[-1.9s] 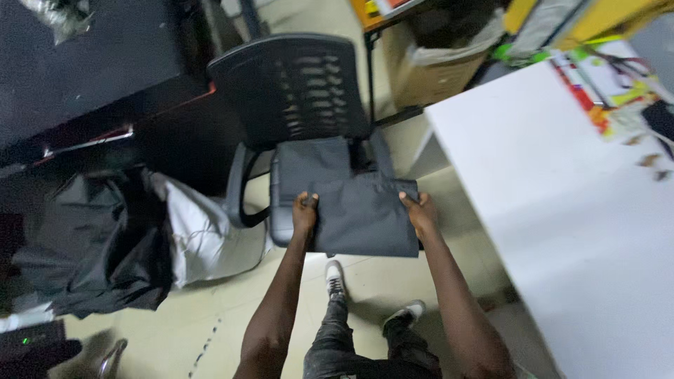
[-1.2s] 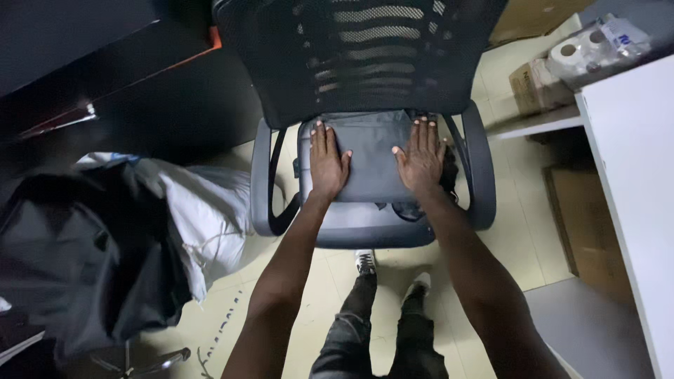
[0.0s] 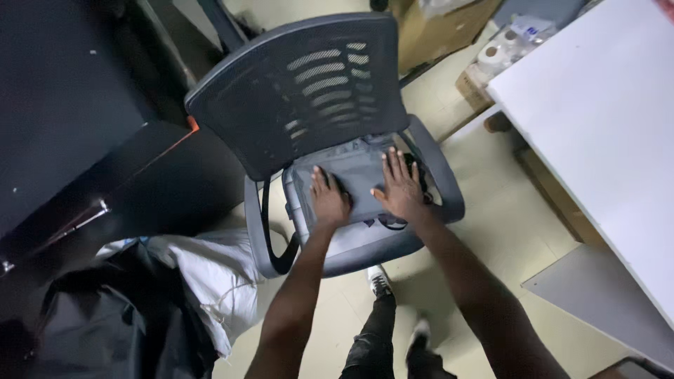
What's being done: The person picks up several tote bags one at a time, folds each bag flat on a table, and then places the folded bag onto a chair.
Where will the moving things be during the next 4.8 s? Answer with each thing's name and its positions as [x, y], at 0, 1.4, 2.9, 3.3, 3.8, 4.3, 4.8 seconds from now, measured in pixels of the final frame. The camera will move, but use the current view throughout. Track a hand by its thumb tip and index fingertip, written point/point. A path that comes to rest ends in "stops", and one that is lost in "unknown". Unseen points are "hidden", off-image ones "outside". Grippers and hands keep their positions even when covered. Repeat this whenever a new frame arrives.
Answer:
left hand: [347, 194]/[328, 174] outside outside outside outside outside outside
right hand: [368, 190]/[383, 157] outside outside outside outside outside outside

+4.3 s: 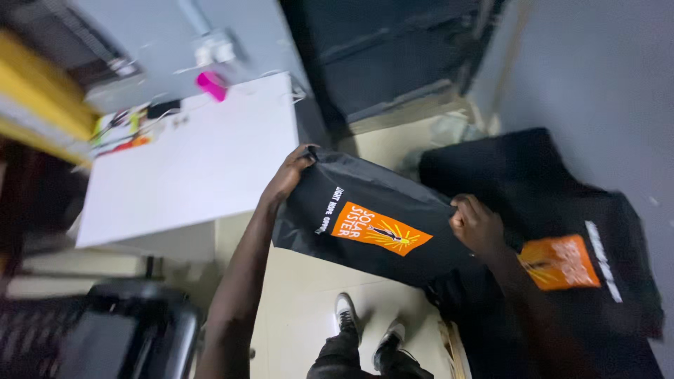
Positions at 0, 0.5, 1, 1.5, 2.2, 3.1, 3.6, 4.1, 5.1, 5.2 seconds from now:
black tote bag with orange logo: [371, 223] [201, 226] [148, 209] [141, 178] [143, 183] [103, 181] [133, 174] [168, 181] [155, 168] [149, 167]
left hand: [313, 161]/[323, 148] [159, 211]/[156, 203] [75, 212]/[68, 206] [78, 185]/[82, 203] [91, 178]/[93, 192] [80, 164]/[89, 173] [93, 173]/[92, 172] [116, 174]/[112, 173] [98, 166]/[108, 170] [98, 166]/[109, 170]
right hand: [461, 213]/[455, 204] [319, 210]/[318, 203] [268, 142]/[272, 135] [239, 105]/[253, 121] [261, 157]/[269, 165] [210, 202]/[221, 207] [242, 150]/[252, 153] [269, 144]/[275, 144] [260, 127]/[265, 121] [255, 134]/[262, 123]

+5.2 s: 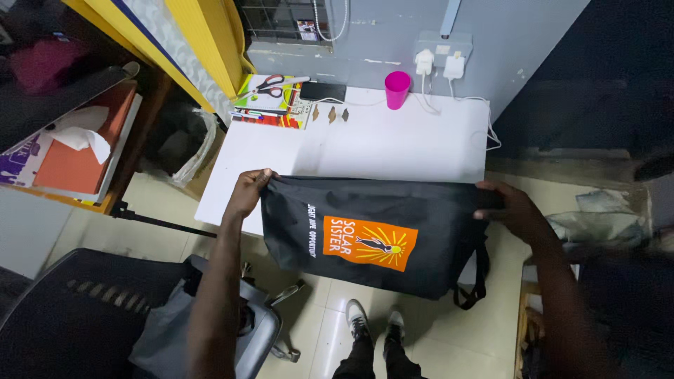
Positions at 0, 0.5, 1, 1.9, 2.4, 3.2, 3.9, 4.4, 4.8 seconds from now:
black tote bag with orange logo: [373, 236] [375, 233] [372, 232] [373, 220] [372, 214] [370, 199] [363, 206] [364, 204] [364, 195]
left hand: [272, 169]/[280, 176] [281, 196]/[282, 180] [284, 172]/[278, 174] [304, 149]/[289, 140] [326, 182]/[306, 159] [310, 199]/[289, 184] [284, 217]/[285, 210] [324, 200]/[327, 205] [281, 199]/[271, 198]
right hand: [475, 206]/[478, 187] [482, 193]/[481, 197] [485, 196]/[490, 206] [456, 163]/[460, 162] [417, 175]/[436, 159] [371, 205]/[382, 183] [397, 221]/[421, 203] [390, 229]/[410, 207] [360, 236]/[373, 212]

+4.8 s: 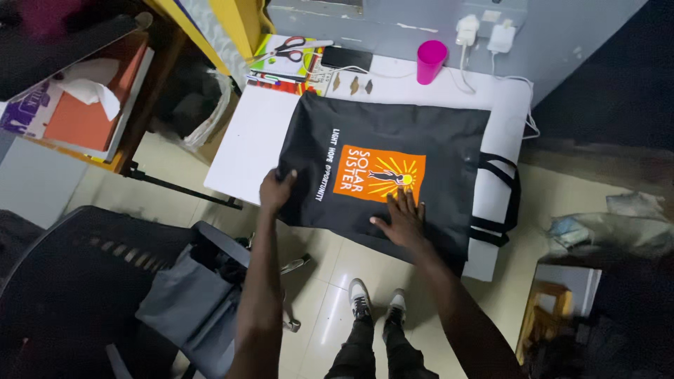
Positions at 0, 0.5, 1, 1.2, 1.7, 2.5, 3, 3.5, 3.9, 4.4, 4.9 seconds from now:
black tote bag with orange logo: [381, 176] [378, 174] [385, 170] [382, 174] [392, 168] [379, 165] [394, 170] [393, 171] [382, 178] [383, 177] [383, 173]
left hand: [293, 173]/[283, 171] [281, 199]/[280, 211] [288, 199]/[287, 199] [292, 198]/[282, 196] [370, 209]/[383, 205] [340, 207]/[346, 188] [352, 242]/[365, 238] [356, 230]/[355, 214] [315, 170]/[309, 156] [337, 154]/[328, 126] [419, 160]/[417, 134]
right hand: [373, 220]/[389, 195] [368, 219]/[387, 189] [379, 228]/[378, 225] [370, 235]/[370, 231] [369, 211]/[369, 204] [342, 226]/[342, 223] [403, 141]/[387, 130] [367, 140]/[364, 137] [352, 137]/[360, 124] [374, 158]/[386, 148] [420, 190]/[418, 178]

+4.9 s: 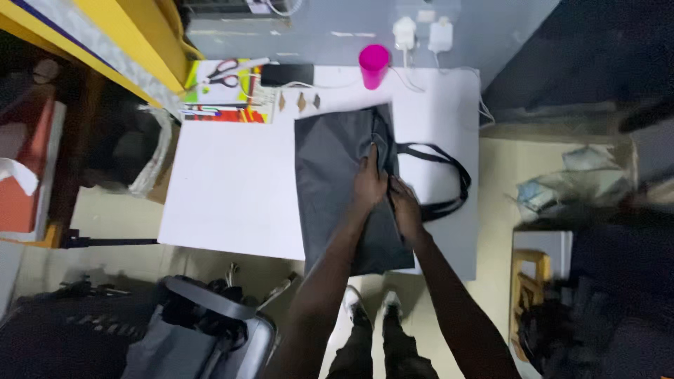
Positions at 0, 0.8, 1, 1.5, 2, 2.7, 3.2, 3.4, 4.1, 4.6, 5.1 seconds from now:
black tote bag with orange logo: [348, 189] [354, 193] [354, 194] [363, 221] [359, 192] [357, 197] [350, 198] [348, 192] [348, 192] [345, 238] [301, 294]
left hand: [381, 171]/[373, 145] [370, 231]/[383, 212] [324, 220]/[330, 199] [316, 265]/[324, 235] [315, 220]/[312, 223] [315, 211]/[310, 217] [328, 187]/[307, 171] [332, 187]/[305, 168] [325, 187]/[299, 169] [298, 221]/[298, 233] [250, 293]/[263, 300]
right hand: [388, 199]/[384, 187] [394, 153]/[405, 148] [402, 179]/[397, 172] [423, 279]/[397, 228] [415, 203]/[418, 212] [367, 173]/[364, 154] [355, 171]/[359, 164] [350, 163]/[358, 157] [375, 164]/[387, 154] [381, 195]/[392, 204] [311, 237]/[327, 234]

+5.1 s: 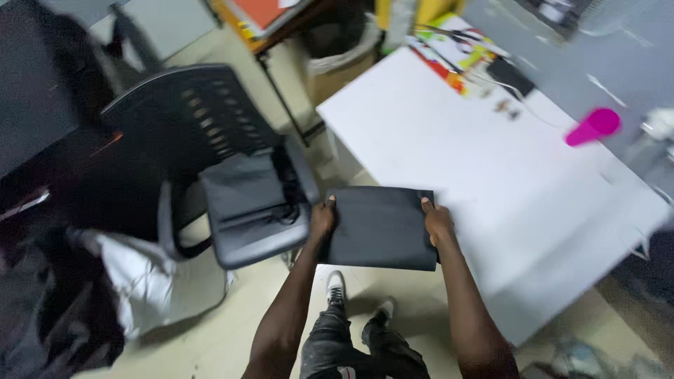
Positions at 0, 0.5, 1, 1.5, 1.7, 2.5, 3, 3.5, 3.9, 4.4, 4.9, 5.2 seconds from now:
black tote bag with orange logo: [379, 227] [257, 203] [233, 174] [243, 174] [244, 176] [242, 185] [242, 185] hidden hidden hidden hidden hidden
left hand: [335, 196]/[334, 209] [218, 198]/[214, 199] [234, 181]/[219, 167] [245, 183]/[232, 170] [246, 182]/[233, 169] [304, 228]/[304, 222] outside outside outside outside outside outside
right hand: [425, 198]/[429, 209] [299, 170]/[307, 167] [254, 182]/[262, 157] [258, 182]/[269, 161] [259, 183]/[270, 160] [306, 233]/[317, 222] outside outside outside outside outside outside

